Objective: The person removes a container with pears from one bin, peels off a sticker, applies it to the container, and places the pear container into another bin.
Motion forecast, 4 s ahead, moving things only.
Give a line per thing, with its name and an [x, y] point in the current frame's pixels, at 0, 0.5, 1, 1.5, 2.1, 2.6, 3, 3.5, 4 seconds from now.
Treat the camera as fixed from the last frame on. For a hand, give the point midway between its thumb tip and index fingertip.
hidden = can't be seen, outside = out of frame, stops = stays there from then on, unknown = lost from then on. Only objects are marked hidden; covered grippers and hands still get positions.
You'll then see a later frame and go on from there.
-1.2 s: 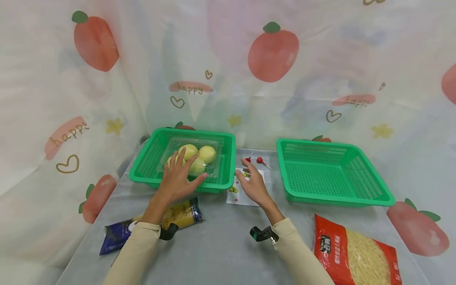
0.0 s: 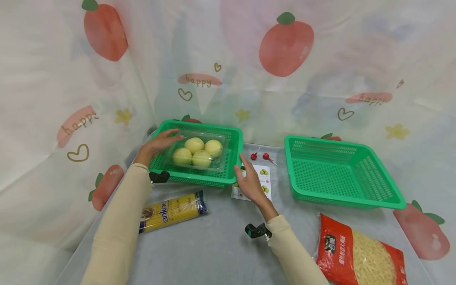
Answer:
clear plastic container of pears: [197, 152] [198, 151] [201, 149] [197, 146] [201, 181] [226, 235] [233, 241] stops
left hand: [181, 132] [177, 140] [183, 134] [173, 130] [167, 166] [196, 216] [205, 225] [204, 222] [205, 209]
right hand: [239, 159] [238, 160] [238, 160] [241, 160] [256, 165] [264, 177] [264, 185] stops

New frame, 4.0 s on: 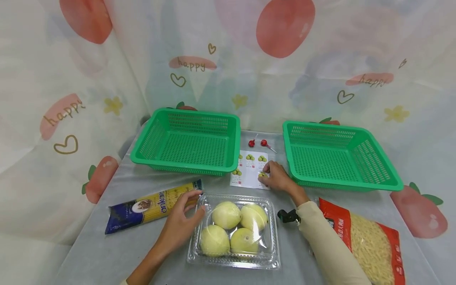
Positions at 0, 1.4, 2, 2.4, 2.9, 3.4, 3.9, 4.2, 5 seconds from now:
pear label sticker: [263, 179] [260, 174] [245, 205] [234, 224] stops
left hand: [204, 200] [219, 201] [219, 199] [226, 201] [230, 209] [231, 214] [233, 222] stops
right hand: [265, 175] [265, 165] [250, 193] [237, 212] [233, 213] [236, 215] [239, 224] stops

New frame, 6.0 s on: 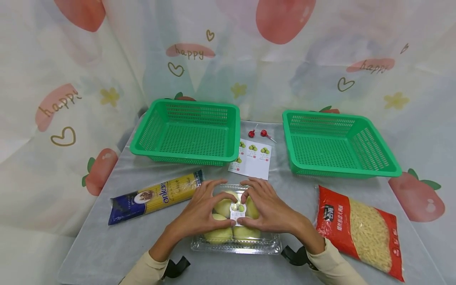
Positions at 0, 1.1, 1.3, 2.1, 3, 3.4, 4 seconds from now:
clear plastic container of pears: [236, 219] [237, 219] [237, 220] [242, 217] [263, 198] [288, 168] [313, 137]
pear label sticker: [238, 213] [237, 214] [238, 215] [243, 212] [264, 192] [289, 162] [314, 129]
left hand: [237, 214] [205, 201] [207, 202] [209, 198] [226, 180] [250, 152] [280, 124]
right hand: [243, 215] [266, 196] [268, 198] [326, 174] [361, 169] stops

